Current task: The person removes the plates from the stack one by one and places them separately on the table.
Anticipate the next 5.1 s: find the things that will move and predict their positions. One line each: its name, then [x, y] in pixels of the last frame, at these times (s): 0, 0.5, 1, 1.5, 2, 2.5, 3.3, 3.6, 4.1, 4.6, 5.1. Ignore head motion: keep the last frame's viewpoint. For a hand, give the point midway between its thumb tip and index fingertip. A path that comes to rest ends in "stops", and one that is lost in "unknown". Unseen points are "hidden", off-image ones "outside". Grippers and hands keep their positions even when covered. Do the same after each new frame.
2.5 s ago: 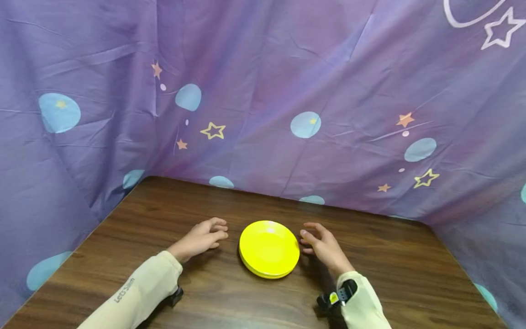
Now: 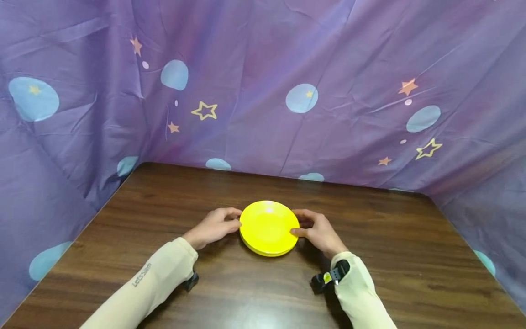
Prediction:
yellow plate: [269, 227] [268, 226] [267, 226] [265, 226] [261, 225] [256, 225] [246, 223] [242, 224] [231, 221] [217, 215] [205, 213]
left hand: [251, 218] [251, 218] [250, 219] [249, 218] [248, 216] [244, 217] [233, 215] [229, 215] [217, 213] [205, 211] [193, 208]

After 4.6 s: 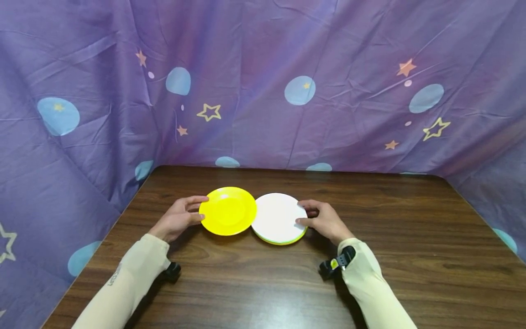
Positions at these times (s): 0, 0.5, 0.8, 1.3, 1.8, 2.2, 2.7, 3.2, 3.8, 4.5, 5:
yellow plate: [228, 210] [216, 208] [212, 208] [208, 205] stops
left hand: [216, 206] [205, 205] [200, 206] [198, 204] [199, 200] [199, 195] [197, 193] [188, 188] [202, 185] [246, 202] [255, 208]

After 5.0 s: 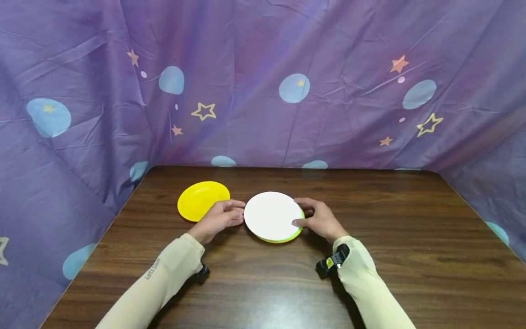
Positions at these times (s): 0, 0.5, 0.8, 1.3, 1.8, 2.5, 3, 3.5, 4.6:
white plate: [273, 216] [269, 218] [267, 218] [265, 220] [261, 218] [245, 220] [231, 224] [213, 237] [200, 256]
left hand: [251, 207] [253, 211] [254, 213] [254, 214] [249, 212] [234, 213] [220, 216] [204, 223] [191, 239]

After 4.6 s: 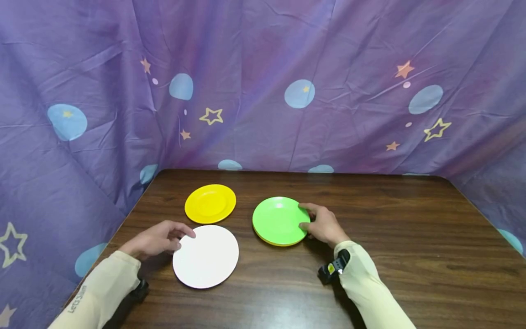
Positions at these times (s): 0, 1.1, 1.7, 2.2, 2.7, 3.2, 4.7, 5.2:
white plate: [205, 256] [200, 256] [218, 254] stops
green plate: [281, 219] [281, 219] [281, 219] [281, 219] [283, 221] [283, 221] [291, 223] [300, 222]
left hand: [197, 241] [194, 230] [231, 210] [257, 214] [262, 219] [263, 220] [265, 224] [263, 225]
right hand: [306, 213] [306, 214] [306, 214] [307, 215] [309, 215] [308, 214] [312, 213] [320, 212]

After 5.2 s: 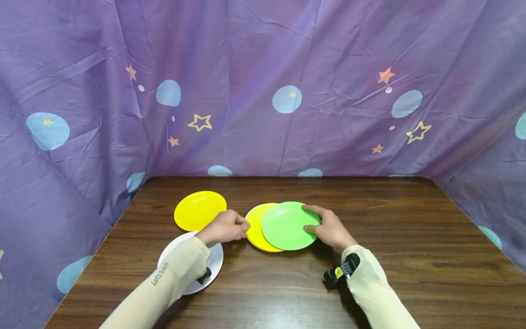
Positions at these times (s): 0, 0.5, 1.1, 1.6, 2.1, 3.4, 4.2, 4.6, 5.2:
green plate: [291, 226] [298, 224] [309, 219] [321, 209] [326, 206] stops
yellow plate: [256, 228] [256, 228] [256, 228] [256, 228] [256, 228] [256, 228] [256, 228] [276, 228] [279, 229]
right hand: [310, 215] [317, 213] [328, 211] [342, 206] [347, 206] [348, 211] [314, 221] [302, 224] [301, 224]

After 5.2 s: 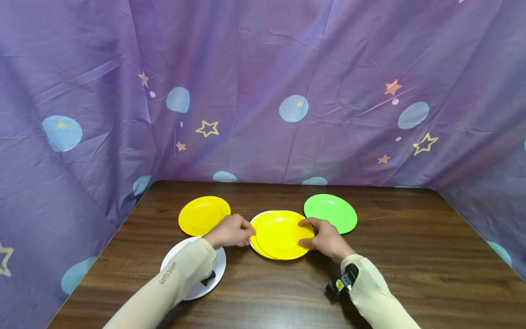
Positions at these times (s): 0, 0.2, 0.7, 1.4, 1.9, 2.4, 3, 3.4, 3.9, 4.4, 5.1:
yellow plate: [284, 235] [285, 235] [288, 237] [309, 238] [338, 242] [357, 257] [348, 264] [347, 266] [343, 267] stops
right hand: [305, 232] [305, 233] [309, 234] [330, 230] [358, 236] [378, 250] [368, 256] [367, 259] [362, 261] stops

